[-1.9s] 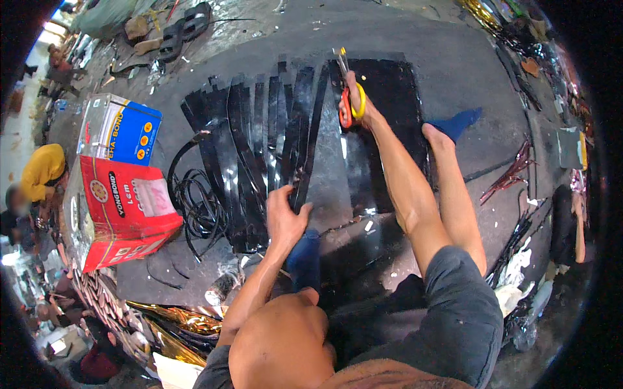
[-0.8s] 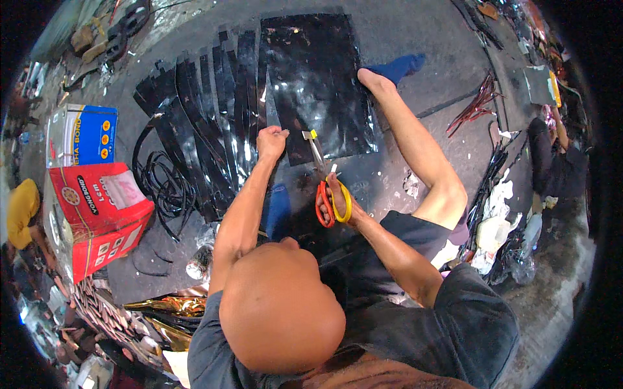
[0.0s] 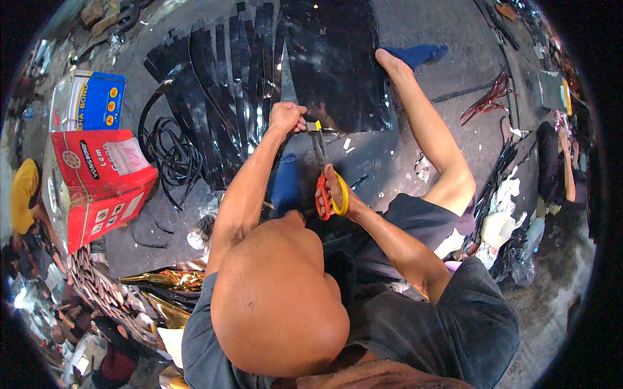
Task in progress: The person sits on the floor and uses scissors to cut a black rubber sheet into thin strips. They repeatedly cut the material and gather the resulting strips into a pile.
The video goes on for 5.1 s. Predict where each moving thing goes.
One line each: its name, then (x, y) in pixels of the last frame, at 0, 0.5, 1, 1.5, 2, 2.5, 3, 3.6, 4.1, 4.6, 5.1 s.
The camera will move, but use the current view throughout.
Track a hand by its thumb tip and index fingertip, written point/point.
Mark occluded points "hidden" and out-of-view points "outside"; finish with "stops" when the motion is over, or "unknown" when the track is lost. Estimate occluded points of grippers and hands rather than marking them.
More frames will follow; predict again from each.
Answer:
scissors with orange and yellow handles: (325, 173) (325, 165) (321, 158) (321, 158) (318, 143) (308, 77) (288, 11) (332, 74) (341, 184) (336, 168) (335, 162)
black rubber strip: hidden hidden hidden hidden hidden (299, 87) (287, 61) (278, 68) stops
left hand: (306, 109)/(304, 115) (315, 123)/(308, 134) (312, 128)/(304, 137) (312, 123)/(312, 133) (312, 123)/(307, 134) (311, 123)/(307, 134) (303, 139)/(302, 148) (302, 121)/(293, 114) (314, 109)/(312, 116) (315, 108)/(312, 115) (321, 128)/(316, 137)
right hand: (332, 164)/(320, 196) (327, 155)/(322, 189) (320, 152)/(317, 181) (321, 150)/(320, 182) (317, 136)/(319, 168) (304, 67)/(307, 94) outside/(287, 26) (335, 58)/(323, 88) (347, 176)/(335, 208) (341, 157)/(331, 191) (337, 155)/(332, 186)

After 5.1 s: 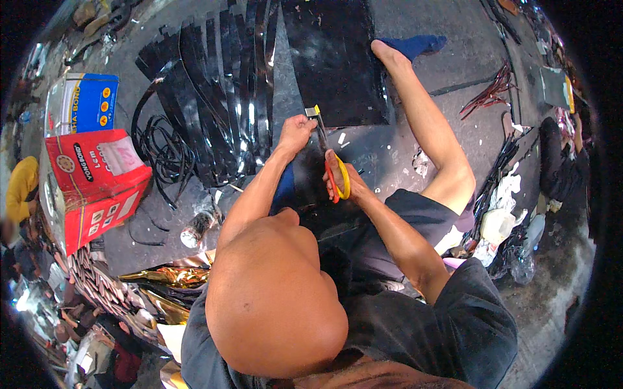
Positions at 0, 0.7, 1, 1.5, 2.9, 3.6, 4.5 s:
scissors with orange and yellow handles: (330, 158) (328, 158) (327, 143) (317, 107) (345, 87) (348, 160) (328, 164)
black rubber strip: hidden hidden hidden (307, 95) (270, 63) stops
left hand: (317, 122)/(311, 131) (316, 120)/(315, 130) (318, 118)/(318, 126) (318, 113)/(316, 123) (323, 104)/(309, 99) (309, 101)/(305, 107) (304, 101)/(302, 108)
right hand: (331, 150)/(327, 182) (328, 150)/(327, 181) (323, 136)/(323, 164) (318, 96)/(315, 129) (360, 76)/(339, 108) (356, 148)/(340, 180) (335, 153)/(325, 185)

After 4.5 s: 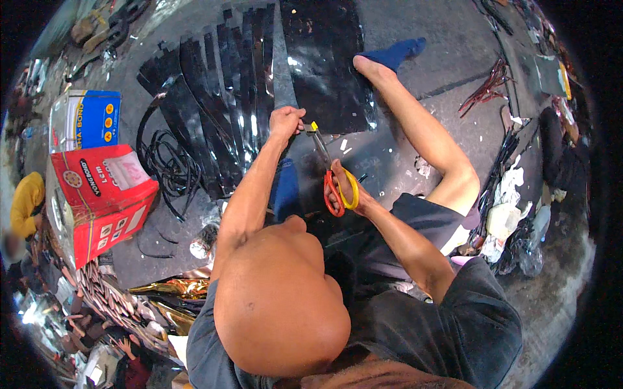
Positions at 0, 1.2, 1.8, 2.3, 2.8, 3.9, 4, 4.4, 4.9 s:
scissors with orange and yellow handles: (331, 170) (328, 171) (326, 172) (327, 169) (327, 166) (321, 144) (321, 145) (319, 124) (303, 57)
black rubber strip: hidden hidden hidden hidden hidden (307, 114) (308, 114) (306, 104) (299, 77)
left hand: (304, 110)/(303, 117) (311, 132)/(308, 137) (300, 120)/(304, 120) (302, 117)/(304, 122) (312, 131)/(308, 138) (312, 122)/(308, 132) stops
right hand: (338, 159)/(329, 191) (331, 162)/(326, 192) (331, 164)/(324, 194) (332, 160)/(325, 190) (327, 161)/(325, 190) (320, 140)/(320, 168) (320, 140)/(320, 168) (317, 114)/(317, 144) (300, 47)/(301, 76)

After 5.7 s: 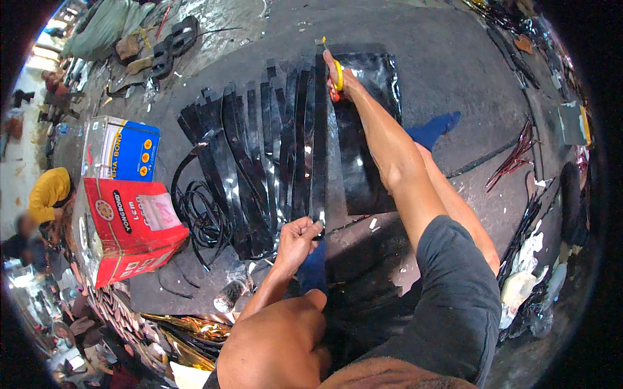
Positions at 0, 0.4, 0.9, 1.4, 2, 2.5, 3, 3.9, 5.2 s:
scissors with orange and yellow handles: (332, 68) (365, 98) (371, 262) (366, 249) (366, 242) (365, 237) (364, 225) (348, 108) (376, 266)
black rubber strip: hidden hidden hidden hidden hidden hidden (352, 192) (347, 154) (312, 144)
left hand: (320, 223)/(312, 238) (320, 199)/(312, 190) (351, 186)/(347, 190) (348, 185)/(347, 189) (356, 205)/(350, 213) (357, 202)/(352, 212) (358, 198)/(354, 207) (356, 208)/(354, 215) (360, 187)/(353, 186)
right hand: (326, 52)/(331, 82) (368, 82)/(359, 114) (380, 254)/(362, 281) (371, 241)/(357, 268) (365, 237)/(360, 261) (365, 234)/(361, 258) (364, 220)/(360, 244) (347, 96)/(344, 124) (383, 257)/(368, 285)

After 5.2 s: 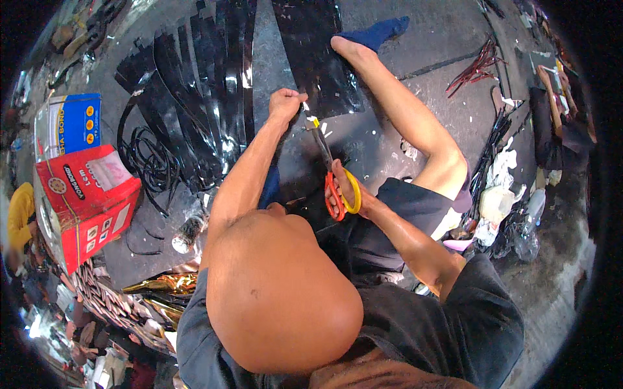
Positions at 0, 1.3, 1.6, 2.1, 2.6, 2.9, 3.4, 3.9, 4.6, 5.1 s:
scissors with orange and yellow handles: (333, 171) (327, 144) (327, 141) (323, 129) (317, 109) (310, 71) (283, 3) outside (333, 161) (320, 152)
glossy black rubber sheet: (313, 47) (315, 46) (315, 46) (314, 45) (314, 45) (313, 43) (314, 35) (322, 37) (318, 42) (316, 44)
black rubber strip: hidden hidden hidden (306, 97) (303, 88) (300, 73) (290, 52) (253, 53) (251, 64) (251, 64)
left hand: (306, 97)/(299, 97) (312, 112)/(307, 121) (313, 111)/(308, 121) (312, 104)/(312, 112) (313, 103)/(310, 113) (315, 105)/(315, 114) (309, 111)/(309, 122) (265, 116)/(248, 102) (303, 88)/(301, 93) (305, 87)/(301, 92)
right hand: (338, 159)/(329, 195) (325, 137)/(325, 168) (326, 135)/(325, 167) (321, 123)/(322, 155) (317, 98)/(316, 126) (306, 63)/(308, 89) outside/(284, 11) outside/(307, 15) (339, 149)/(327, 185) (327, 142)/(313, 175)

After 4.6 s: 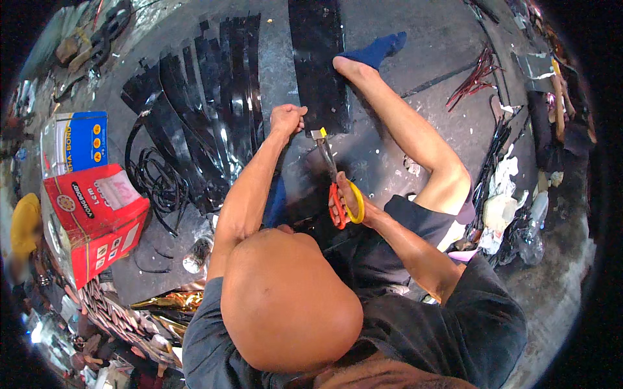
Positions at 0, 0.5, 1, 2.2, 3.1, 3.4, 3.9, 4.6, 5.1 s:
scissors with orange and yellow handles: (338, 182) (325, 174) (325, 165) (322, 161) (314, 104) (312, 76) (299, 26) (369, 17) (453, 182)
glossy black rubber sheet: (318, 63) (317, 66) (317, 67) (319, 68) (317, 64) (319, 59) (317, 49) (322, 51) (323, 42)
black rubber strip: hidden hidden hidden hidden (305, 96) (304, 83) (297, 63) (273, 68) (274, 73)
left hand: (306, 109)/(304, 114) (307, 109)/(303, 114) (307, 108)/(304, 117) (313, 125)/(311, 135) (314, 120)/(308, 132) (315, 122)/(311, 132) (310, 128)/(314, 133) (267, 118)/(258, 112) (334, 97)/(327, 94)
right hand: (343, 170)/(332, 205) (331, 164)/(318, 196) (327, 158)/(322, 187) (323, 149)/(320, 180) (313, 94)/(309, 121) (308, 66)/(307, 95) (295, 14)/(296, 40) (377, 7)/(366, 37) (476, 190)/(429, 199)

